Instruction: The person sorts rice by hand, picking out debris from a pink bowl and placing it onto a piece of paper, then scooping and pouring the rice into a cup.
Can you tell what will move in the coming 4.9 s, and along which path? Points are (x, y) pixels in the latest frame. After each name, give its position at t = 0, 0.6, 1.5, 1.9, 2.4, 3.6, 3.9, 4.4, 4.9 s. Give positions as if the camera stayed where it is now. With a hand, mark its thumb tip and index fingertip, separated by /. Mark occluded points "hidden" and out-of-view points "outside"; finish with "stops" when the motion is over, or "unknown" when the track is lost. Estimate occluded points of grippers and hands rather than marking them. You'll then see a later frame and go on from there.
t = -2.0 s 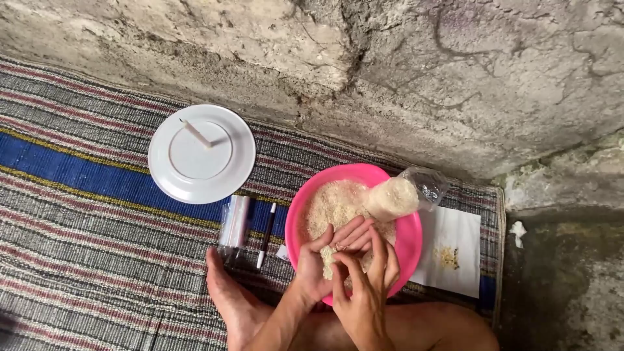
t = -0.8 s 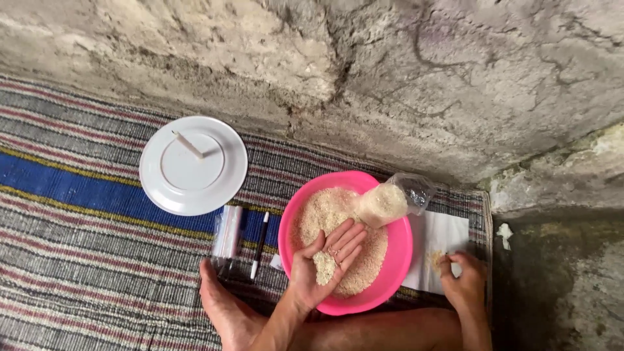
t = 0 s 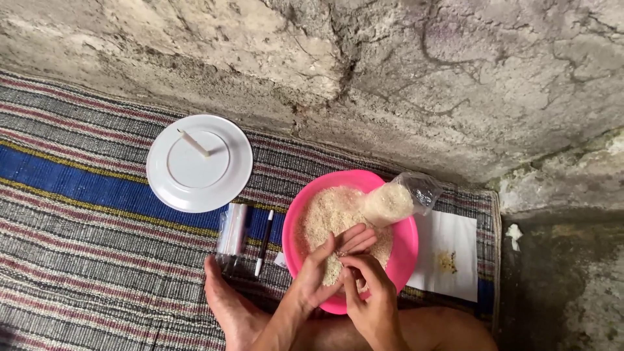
handful of white rice: (332, 268) (329, 265) (342, 212) (342, 216) (346, 227) hidden hidden hidden hidden
left hand: (330, 231)/(364, 226) (320, 225)/(359, 221) (328, 203)/(326, 197) (327, 198)/(343, 194) (331, 192)/(346, 192) (323, 234)/(337, 222) (330, 245)/(340, 230) (341, 250)/(334, 228) (348, 296)/(351, 275)
right hand: (344, 275)/(341, 260) (340, 275)/(334, 257) (377, 294)/(376, 278) (376, 295)/(376, 280) (376, 296)/(376, 280) (338, 284)/(335, 267) (348, 258)/(353, 223) (351, 234)/(349, 229) (309, 238)/(301, 230)

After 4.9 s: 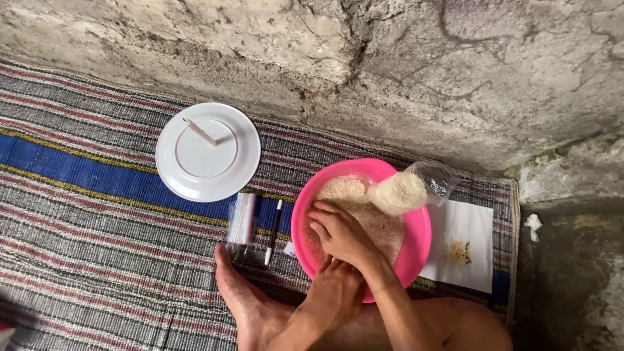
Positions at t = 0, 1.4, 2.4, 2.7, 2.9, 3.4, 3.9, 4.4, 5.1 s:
left hand: (357, 288)/(361, 268) (342, 214)/(364, 211) (343, 218)/(366, 212) (342, 220)/(368, 210) (344, 223)/(373, 213) (341, 223)/(370, 210) (335, 221)/(360, 206) (338, 224)/(364, 210) (342, 223)/(366, 210)
right hand: (319, 228)/(311, 221) (391, 209)/(394, 243) (400, 217)/(387, 244) (371, 246)/(373, 239) (339, 260)/(345, 236) (359, 253)/(354, 240) (351, 265)/(350, 259) (347, 269)/(345, 260) (461, 264)/(465, 258)

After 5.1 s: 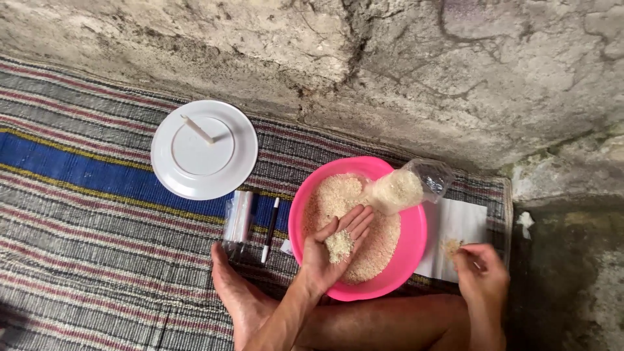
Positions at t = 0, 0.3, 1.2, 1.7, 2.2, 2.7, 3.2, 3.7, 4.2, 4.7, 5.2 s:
right hand: (454, 257)/(458, 251) (462, 248)/(463, 241) (347, 263)/(347, 248) (345, 261)/(342, 249) (349, 255)/(346, 244) (344, 260)/(344, 252) (353, 252)/(350, 245) (354, 255)/(349, 246) (337, 263)/(335, 255) (334, 259)/(334, 255) (351, 254)/(347, 252)

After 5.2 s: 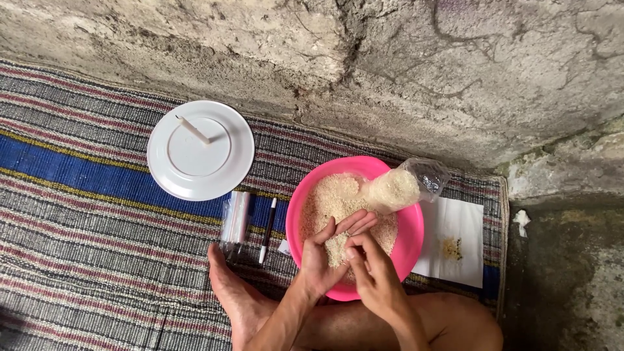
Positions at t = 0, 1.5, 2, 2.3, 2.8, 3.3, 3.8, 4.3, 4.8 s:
right hand: (349, 254)/(345, 251) (484, 226)/(475, 257) (469, 223)/(468, 260) (363, 255)/(366, 252) (351, 243)/(351, 233) (345, 242)/(349, 236) (352, 247)/(352, 239) (357, 252)/(359, 243) (454, 251)/(455, 247)

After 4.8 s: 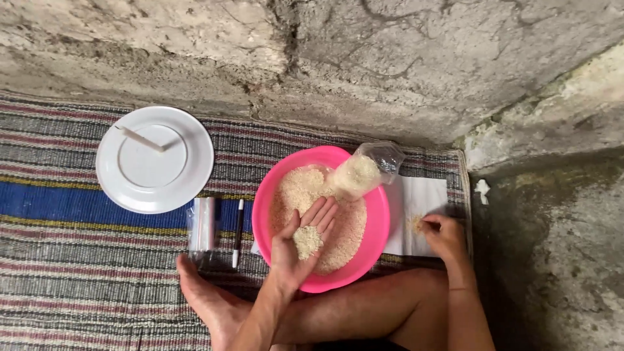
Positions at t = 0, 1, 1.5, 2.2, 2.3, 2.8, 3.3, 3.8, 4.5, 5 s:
left hand: (296, 210)/(322, 198) (299, 211)/(328, 198) (299, 210)/(330, 200) (296, 208)/(322, 195) (298, 209)/(325, 196) (290, 208)/(320, 196) (292, 212)/(315, 195) (286, 214)/(308, 194) (296, 219)/(319, 197) (297, 219)/(326, 200)
right hand: (423, 226)/(424, 222) (314, 235)/(313, 226) (315, 236)/(314, 227) (397, 223)/(396, 212) (419, 221)/(419, 215) (425, 224)/(427, 225) (427, 217)/(427, 227) (340, 238)/(336, 233) (321, 243)/(330, 219) (316, 253)/(332, 221)

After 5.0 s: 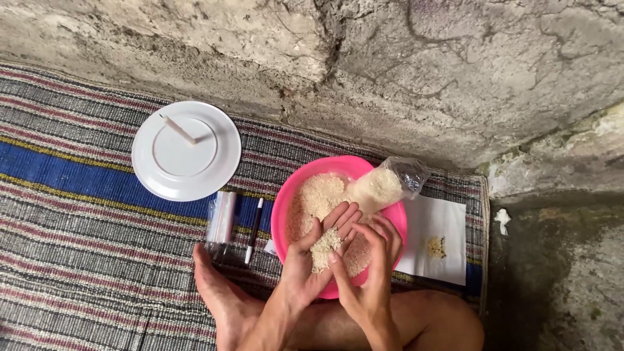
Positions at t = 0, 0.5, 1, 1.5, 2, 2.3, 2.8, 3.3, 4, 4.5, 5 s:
handful of white rice: (325, 250) (327, 252) (327, 248) (324, 244) (325, 238) (324, 245) (324, 247) (325, 249) (323, 250) (316, 245) (322, 220)
left hand: (317, 219)/(346, 205) (299, 212)/(355, 211) (321, 221)/(352, 209) (314, 213)/(349, 202) (315, 215)/(352, 206) (315, 216)/(354, 208) (311, 214)/(349, 205) (320, 221)/(346, 208) (320, 220)/(348, 205) (309, 218)/(333, 202) (311, 194)/(330, 183)
right hand: (332, 255)/(351, 225) (341, 270)/(349, 240) (324, 270)/(328, 258) (326, 264)/(325, 252) (318, 257)/(318, 246) (323, 256)/(321, 248) (371, 238)/(370, 233) (356, 253)/(356, 244) (336, 246)/(337, 237) (366, 244)/(366, 237) (362, 242)/(364, 237)

